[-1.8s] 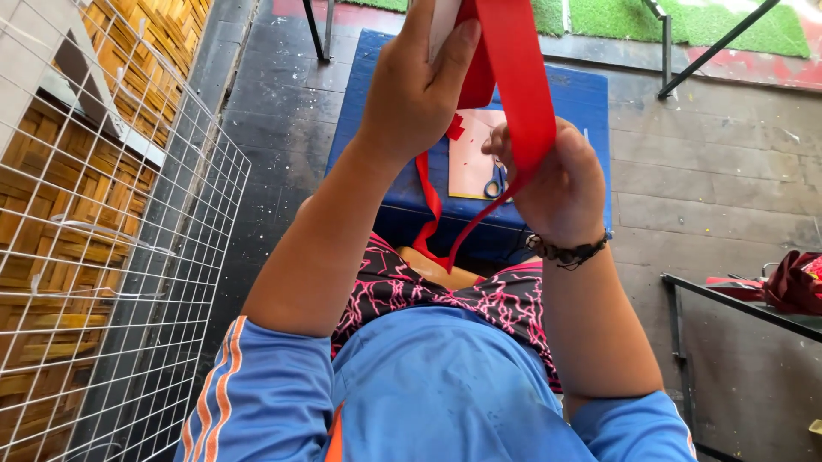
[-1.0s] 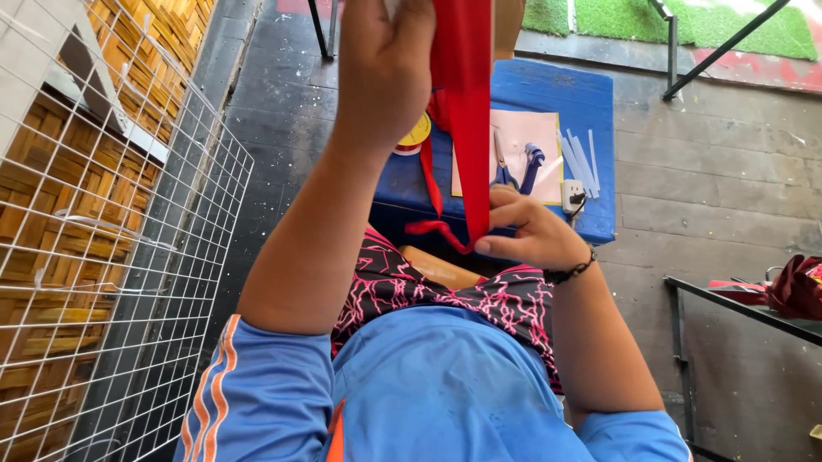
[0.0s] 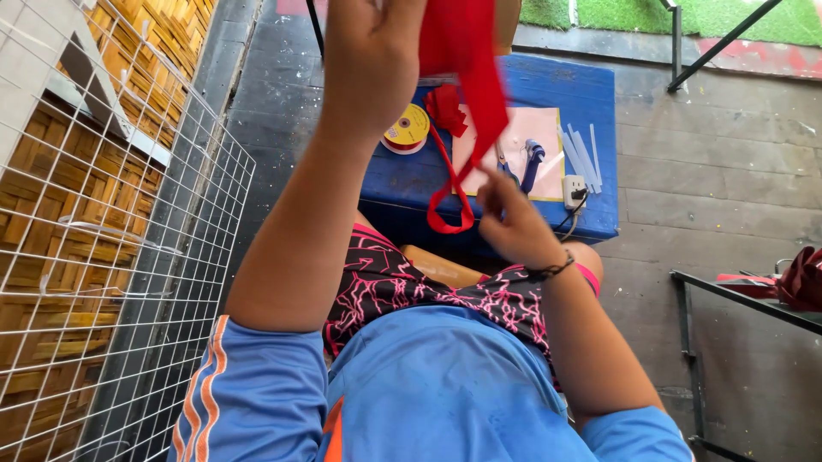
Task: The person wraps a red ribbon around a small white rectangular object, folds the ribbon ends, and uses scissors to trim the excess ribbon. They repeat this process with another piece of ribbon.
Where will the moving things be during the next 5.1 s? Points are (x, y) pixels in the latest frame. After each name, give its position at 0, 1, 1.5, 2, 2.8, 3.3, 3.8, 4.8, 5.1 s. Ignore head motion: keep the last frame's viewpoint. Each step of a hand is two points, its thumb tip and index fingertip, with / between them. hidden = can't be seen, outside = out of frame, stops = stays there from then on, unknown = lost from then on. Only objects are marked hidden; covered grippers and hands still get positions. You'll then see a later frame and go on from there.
small white card: hidden (451, 53) (437, 53) (444, 108) (435, 162) (410, 217) (404, 239) (396, 240) (393, 244)
wide red ribbon length: (465, 51) (491, 65) (472, 68) (457, 105) (443, 155) (416, 209) (416, 226) (397, 228) (395, 232)
blue-handled scissors: (502, 162) (502, 162) (502, 162) (502, 162) (502, 162) (502, 162) (502, 162) (502, 162) (475, 141)
left hand: outside (474, 57)/(474, 27) (451, 44)/(460, 32) (455, 56)/(453, 69) (442, 147)/(442, 143) (432, 230)/(445, 177) (422, 258)/(427, 254) (424, 226)/(425, 241) (419, 224)/(417, 246)
right hand: (485, 224)/(479, 168) (499, 83)/(521, 84) (475, 108)/(466, 118) (472, 132)/(465, 142) (466, 163)/(463, 172) (441, 193)/(447, 205) (452, 194)/(456, 195) (485, 165)/(493, 158) (495, 186)/(503, 182)

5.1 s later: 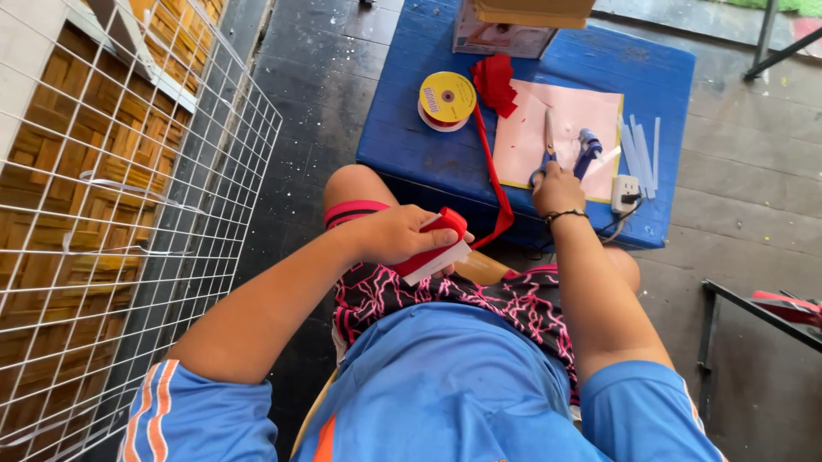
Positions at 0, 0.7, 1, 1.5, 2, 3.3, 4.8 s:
small white card: (430, 252) (428, 231) (426, 197) (476, 200) (482, 216) (476, 238) (496, 246)
wide red ribbon length: (434, 239) (423, 223) (415, 195) (466, 195) (470, 212) (460, 225) (475, 240)
blue-handled scissors: (548, 154) (546, 146) (560, 141) (537, 184) (566, 241) (524, 279) (535, 293)
left hand: (463, 235)/(456, 255) (448, 204)/(449, 228) (428, 159)/(442, 178) (481, 172)/(482, 181) (486, 186)/(481, 190) (476, 237)/(469, 168) (465, 241)/(423, 186)
right hand: (538, 177)/(548, 173) (537, 182)/(557, 180) (551, 179)/(562, 169) (466, 227)/(489, 205) (472, 242)/(496, 221) (468, 264)/(488, 239) (486, 271)/(509, 253)

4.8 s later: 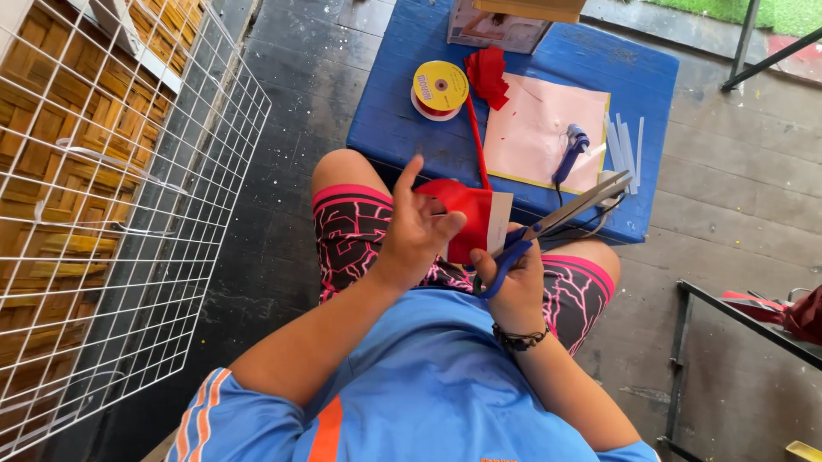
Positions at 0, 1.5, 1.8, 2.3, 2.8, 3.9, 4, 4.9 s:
small white card: (485, 227) (463, 229) (465, 237) (450, 262) (427, 249) (442, 245) (451, 227) (480, 175)
wide red ribbon length: (465, 221) (449, 222) (455, 229) (450, 247) (424, 237) (442, 232) (450, 219) (477, 165)
blue-handled scissors: (533, 232) (517, 221) (556, 202) (535, 176) (530, 273) (491, 250) (497, 234) (533, 191)
left hand: (456, 220)/(415, 166) (468, 205)/(473, 215) (467, 220)/(472, 232) (457, 249)/(461, 260) (442, 234)/(445, 239) (460, 231)/(467, 224) (467, 212)/(475, 205) (510, 166)/(510, 142)
right hand: (474, 252)/(498, 235) (469, 241)/(485, 225) (497, 230)/(516, 209) (481, 203)/(496, 187) (526, 319)/(512, 300) (491, 292)/(484, 280) (497, 285)/(491, 273) (520, 239)/(522, 226)

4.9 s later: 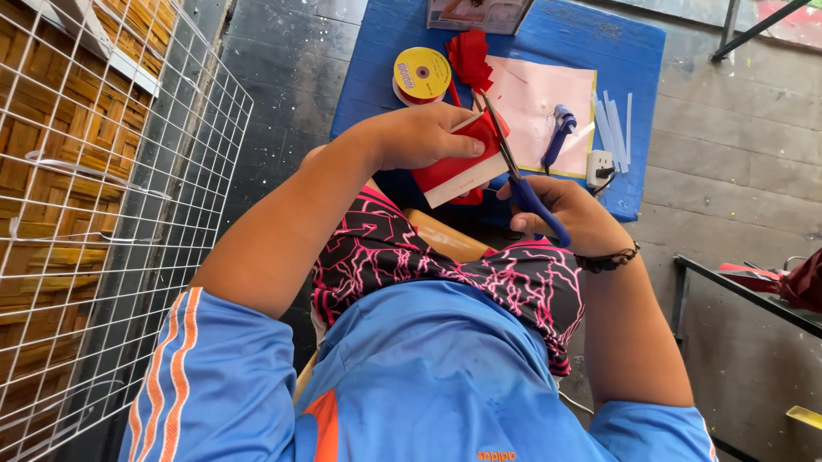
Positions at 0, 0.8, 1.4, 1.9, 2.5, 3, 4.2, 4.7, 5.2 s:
small white card: (460, 164) (452, 160) (450, 161) (452, 148) (451, 186) (467, 228) (467, 215) stops
wide red ribbon length: (456, 154) (449, 151) (448, 152) (442, 141) (443, 181) (465, 217) (470, 200) stops
blue-handled scissors: (515, 177) (510, 176) (562, 132) (526, 154) (533, 228) (521, 229) (515, 231) (511, 232) (505, 233)
left hand: (488, 153)/(489, 128) (471, 148)/(481, 132) (472, 148)/(485, 132) (463, 125)/(473, 113) (464, 172)/(465, 178) (480, 220)/(476, 227) (473, 206)/(483, 209) (470, 204)/(477, 207) (474, 211)/(469, 217)
right hand: (505, 228)/(506, 214) (504, 231)/(498, 213) (530, 181)/(527, 148) (503, 191)/(519, 163) (588, 263)/(567, 270) (589, 268)/(522, 270) (558, 287)/(530, 276) (553, 292)/(523, 275) (526, 290)/(518, 278)

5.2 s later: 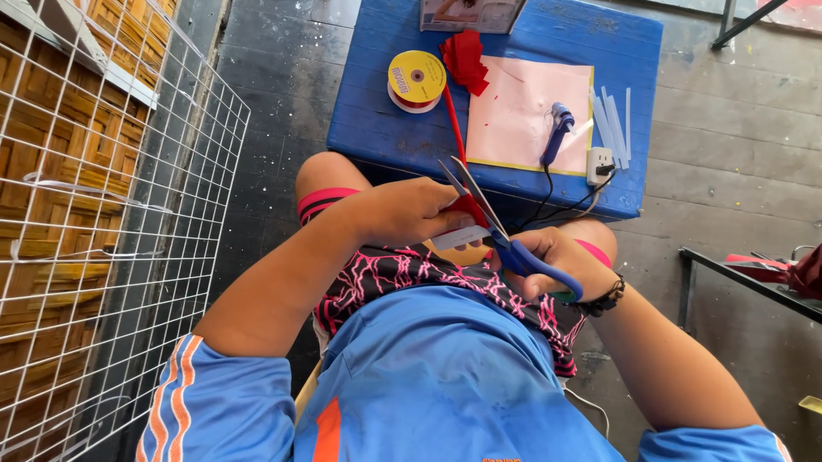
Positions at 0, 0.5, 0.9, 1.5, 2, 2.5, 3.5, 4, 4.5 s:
small white card: (457, 225) (476, 177) (479, 173) (471, 190) (464, 167) (481, 206) (473, 225) (453, 181) (430, 182)
wide red ribbon length: (464, 209) (460, 177) (468, 180) (478, 195) (469, 171) (486, 210) (481, 230) (455, 183) (438, 182)
blue-handled scissors: (501, 239) (552, 177) (550, 156) (548, 166) (575, 229) (545, 227) (529, 222) (545, 154) (513, 140)
left hand: (468, 218)/(465, 223) (476, 155)/(496, 152) (442, 131)/(440, 98) (479, 203)/(489, 211) (473, 182)/(490, 182) (490, 219)/(504, 219) (483, 235)/(482, 246) (470, 185)/(475, 184) (453, 178)/(452, 173)
right hand: (524, 297)/(516, 284) (501, 227)/(511, 184) (495, 196)/(514, 172) (537, 239)/(525, 183) (638, 281)/(546, 265) (593, 281)/(547, 266) (542, 281)/(527, 263) (531, 196)/(541, 165) (521, 170)/(520, 163)

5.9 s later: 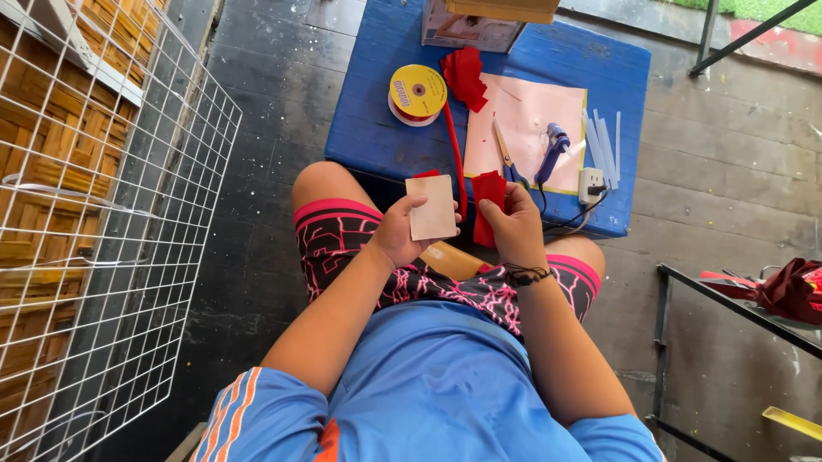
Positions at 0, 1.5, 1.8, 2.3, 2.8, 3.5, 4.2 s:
small white card: (432, 208) (486, 201) (517, 206) (505, 250) (499, 247) (465, 225) (431, 204)
wide red ribbon length: (487, 207) (431, 222) (418, 207) (446, 131) (464, 57) stops
red ribbon tail of the spool: (456, 154) (456, 154) (456, 154) (456, 154) (456, 154) (462, 122) (451, 120)
left hand: (426, 198)/(445, 192) (450, 215)/(446, 203) (423, 198)/(423, 192) (464, 122)/(449, 121) (478, 62)/(466, 58) (416, 161)/(418, 166) (446, 165)/(433, 169)
right hand: (477, 201)/(485, 191) (513, 204)/(508, 208) (541, 212)/(538, 214) (524, 253)/(524, 253) (518, 247)/(518, 252) (457, 168)/(464, 171) (473, 180)/(469, 178)

